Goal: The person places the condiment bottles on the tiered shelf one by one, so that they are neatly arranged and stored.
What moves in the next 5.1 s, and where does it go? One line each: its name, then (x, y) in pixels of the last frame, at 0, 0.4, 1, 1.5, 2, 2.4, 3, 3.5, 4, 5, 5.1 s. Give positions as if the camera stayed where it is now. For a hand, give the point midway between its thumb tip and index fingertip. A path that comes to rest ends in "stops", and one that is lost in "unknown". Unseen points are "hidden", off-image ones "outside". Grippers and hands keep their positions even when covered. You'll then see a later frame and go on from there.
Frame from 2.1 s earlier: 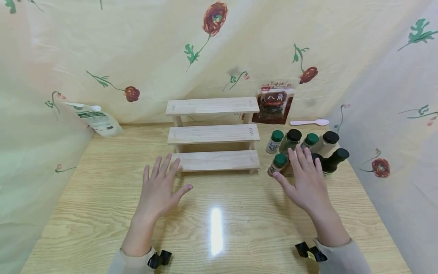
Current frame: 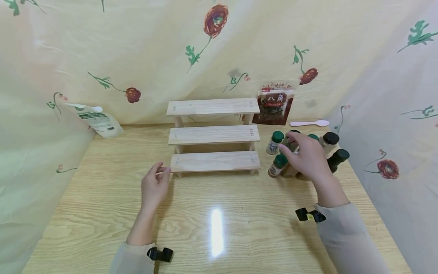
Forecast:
green-capped bottle of white seasoning: (275, 142) (275, 142) (275, 142) (274, 144) (271, 144) (273, 137) (271, 121) (252, 110) (233, 107) (201, 97) (196, 97)
right hand: (289, 140) (287, 135) (285, 135) (282, 137) (279, 137) (281, 131) (279, 113) (261, 102) (240, 98) (205, 88) (200, 88)

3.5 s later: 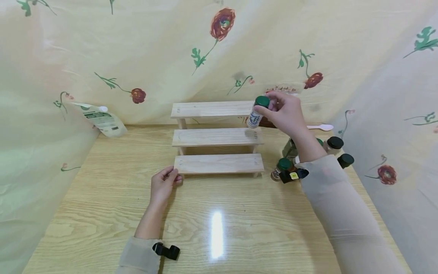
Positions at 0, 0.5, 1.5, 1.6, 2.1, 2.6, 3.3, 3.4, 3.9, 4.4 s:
green-capped bottle of white seasoning: (257, 112) (239, 109) (206, 99) (202, 99) (193, 96) (187, 96) stops
right hand: (266, 104) (245, 101) (210, 90) (205, 90) (195, 87) (188, 85) (206, 98) (209, 100) (222, 107) (243, 113)

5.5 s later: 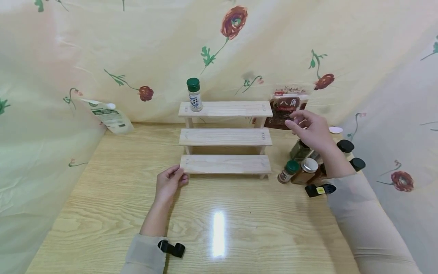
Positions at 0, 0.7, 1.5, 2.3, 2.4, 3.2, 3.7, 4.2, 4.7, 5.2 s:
black-capped square jar of green herbs: (300, 151) (300, 151) (300, 151) (301, 150) (300, 150) (298, 136) (294, 127) (282, 115) (264, 107) (252, 102)
right hand: (294, 120) (311, 130) (312, 140) (308, 145) (307, 144) (308, 130) (305, 117) (292, 106) (274, 97) (260, 92)

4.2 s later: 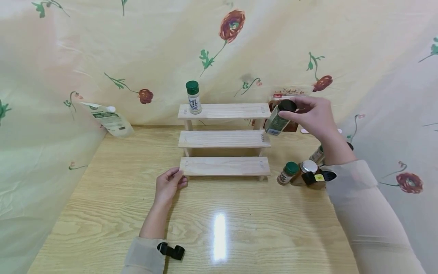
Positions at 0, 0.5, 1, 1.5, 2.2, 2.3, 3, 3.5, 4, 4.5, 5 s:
black-capped square jar of green herbs: (280, 117) (262, 109) (251, 104) (237, 98) (224, 97) stops
right hand: (291, 108) (272, 99) (258, 94) (241, 89) (226, 86) (226, 86) (226, 84) (244, 85) (263, 98) (282, 105) (299, 113)

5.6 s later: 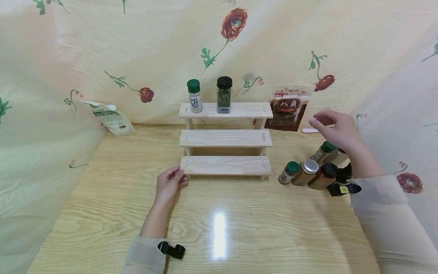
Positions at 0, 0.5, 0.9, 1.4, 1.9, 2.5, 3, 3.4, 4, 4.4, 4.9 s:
green-capped bottle of tan spice: (322, 152) (322, 152) (322, 152) (322, 152) (322, 153) (320, 151) (319, 152) (318, 149) (318, 135) (314, 128) (307, 120)
right hand: (319, 119) (326, 126) (329, 131) (333, 134) (330, 139) (326, 144) (329, 146) (327, 145) (327, 130) (325, 121) (318, 113)

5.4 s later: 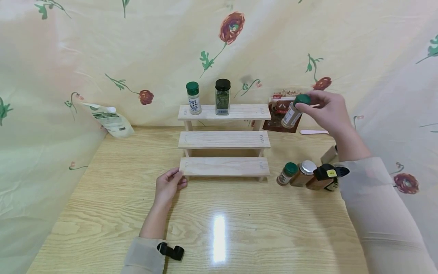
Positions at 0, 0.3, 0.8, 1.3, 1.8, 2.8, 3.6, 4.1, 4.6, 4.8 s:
green-capped bottle of tan spice: (295, 111) (289, 104) (274, 101) (261, 97) (255, 97) stops
right hand: (306, 101) (299, 94) (283, 89) (269, 86) (261, 85) (278, 90) (309, 113) (327, 123) (343, 130) (347, 132)

